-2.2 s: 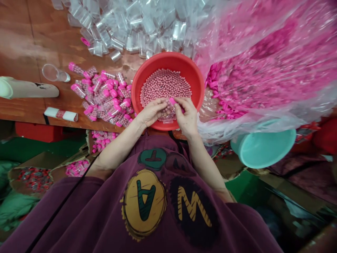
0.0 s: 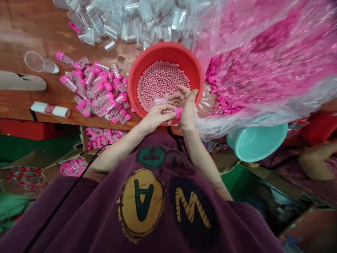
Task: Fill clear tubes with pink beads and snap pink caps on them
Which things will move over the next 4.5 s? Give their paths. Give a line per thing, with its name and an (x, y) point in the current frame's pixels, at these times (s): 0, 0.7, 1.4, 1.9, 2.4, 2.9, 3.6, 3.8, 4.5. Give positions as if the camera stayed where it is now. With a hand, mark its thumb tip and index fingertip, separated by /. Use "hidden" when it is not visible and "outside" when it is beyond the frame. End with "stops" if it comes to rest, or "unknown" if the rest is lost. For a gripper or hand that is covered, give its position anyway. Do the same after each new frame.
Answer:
clear plastic tube: hidden hidden (154, 94) (163, 96) (162, 94) (179, 93) (180, 93) (173, 95) (177, 95)
pink cap: hidden hidden hidden hidden hidden hidden hidden (202, 96) (195, 90)
left hand: (180, 112)/(176, 111) (176, 108)/(173, 111) (150, 96)/(153, 90) (170, 101)/(164, 91) (162, 94)/(163, 87) (180, 96)/(181, 93) (184, 97)/(178, 88) (177, 99)/(172, 90) (178, 98)/(176, 91)
right hand: (194, 93)/(170, 88) (190, 89)/(167, 93) (155, 96)/(156, 93) (165, 92)/(166, 93) (165, 98)/(164, 98) (208, 84)/(204, 85) (205, 100)/(207, 95) (198, 103)/(197, 97) (193, 89)/(192, 85)

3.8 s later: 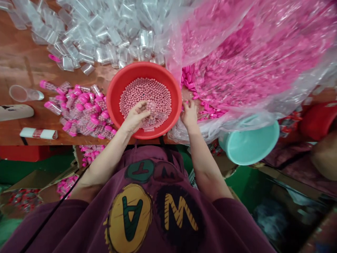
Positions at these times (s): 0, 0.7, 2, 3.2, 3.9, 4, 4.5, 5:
clear plastic tube: (150, 108) (153, 107) (147, 119) (141, 123) (145, 130) (147, 126) (143, 128) hidden
pink cap: (186, 103) (164, 102) (149, 112) (146, 120) (152, 129) (154, 126) (145, 123) hidden
left hand: (153, 111)/(150, 102) (152, 110)/(153, 104) (151, 114)/(147, 114) (149, 122)/(146, 119) (156, 131)/(151, 129) (153, 125)/(151, 124) (148, 125)/(145, 123) (94, 110)/(89, 101)
right hand: (183, 110)/(181, 103) (160, 103)/(163, 98) (151, 111)/(150, 112) (148, 124)/(144, 119) (153, 105)/(142, 103) (162, 105)/(149, 101) (140, 128)/(142, 120) (152, 107)/(146, 101)

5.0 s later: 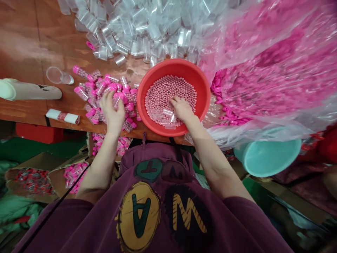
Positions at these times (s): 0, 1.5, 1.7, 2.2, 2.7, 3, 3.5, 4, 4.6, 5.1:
clear plastic tube: (168, 112) (176, 110) (178, 110) (183, 109) (183, 106) (182, 105) (170, 107) (170, 107) (171, 113) (170, 116)
left hand: (122, 101)/(119, 92) (175, 110)/(181, 106) (177, 109)/(183, 105) (181, 107)/(187, 102) (183, 108)/(187, 98) (182, 97)/(187, 97) (171, 103)/(173, 99) (170, 100)/(174, 99) (174, 109)/(175, 108) (175, 112)/(176, 112)
right hand: (173, 106)/(168, 100) (178, 114)/(176, 108) (183, 112)/(181, 107) (190, 106)/(186, 104) (193, 106)/(190, 100) (191, 107)/(185, 105) (180, 104)/(176, 103) (185, 105)/(178, 97) (218, 105)/(215, 103) (207, 113)/(209, 111)

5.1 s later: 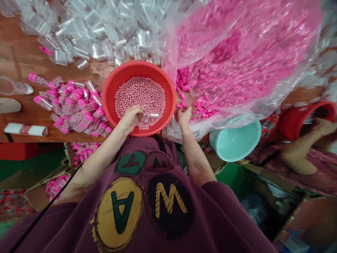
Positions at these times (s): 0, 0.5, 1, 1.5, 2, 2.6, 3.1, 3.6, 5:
clear plastic tube: (141, 116) (145, 120) (149, 117) (142, 120) (141, 125) (139, 131) (139, 123) (138, 119) hidden
pink cap: hidden (184, 104) (162, 108) (145, 114) (143, 119) (147, 131) (145, 119) (139, 113) hidden
left hand: (143, 112)/(144, 111) (147, 116)/(148, 115) (149, 117)/(149, 110) (146, 117)/(147, 111) (145, 120)/(146, 115) (147, 133)/(148, 129) (144, 120)/(143, 114) (140, 116)/(139, 112) (138, 105)/(137, 103)
right hand: (181, 108)/(183, 106) (183, 104)/(184, 102) (165, 109)/(161, 104) (146, 117)/(143, 109) (143, 124)/(138, 116) (156, 106)/(136, 103) (157, 105)/(146, 101) (137, 122)/(136, 107) (141, 113)/(134, 104)

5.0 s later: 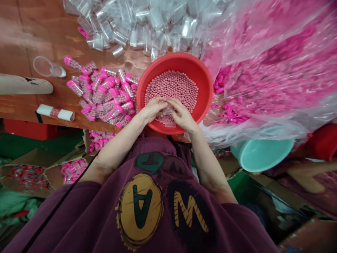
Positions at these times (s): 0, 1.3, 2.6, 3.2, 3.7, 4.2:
clear plastic tube: (167, 108) (160, 98) (176, 118) (179, 109) (195, 96) (202, 101)
pink cap: hidden hidden hidden hidden (226, 94) (213, 94)
left hand: (169, 103)/(168, 100) (158, 100)/(158, 92) (176, 116)/(179, 115) (180, 106)/(182, 102) (199, 99)/(197, 85) (210, 106)/(206, 91)
right hand: (171, 111)/(164, 101) (158, 102)/(160, 90) (175, 121)/(178, 117) (212, 90)/(213, 93) (228, 90)/(223, 91) (220, 99)/(213, 92)

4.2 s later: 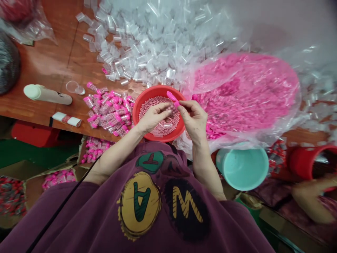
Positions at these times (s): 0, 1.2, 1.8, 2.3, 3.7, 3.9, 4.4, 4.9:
clear plastic tube: (173, 109) (170, 120) (168, 124) (167, 126) (171, 128) (170, 130) (153, 122) hidden
pink cap: (175, 103) (174, 115) (170, 118) (170, 122) (173, 123) (172, 124) (155, 116) hidden
clear plastic tube: hidden hidden hidden hidden hidden hidden (164, 125) (152, 120)
left hand: (176, 110)/(176, 104) (174, 114)/(173, 113) (171, 117)/(171, 117) (172, 121)/(171, 120) (172, 124)/(176, 126) (170, 126)/(174, 128) (154, 116)/(155, 119) (147, 116)/(146, 112)
right hand: (178, 104)/(177, 103) (177, 117)/(173, 113) (175, 121)/(171, 119) (175, 123)/(170, 123) (166, 129)/(170, 120) (165, 129)/(169, 124) (161, 129)/(166, 119) (151, 124)/(151, 114)

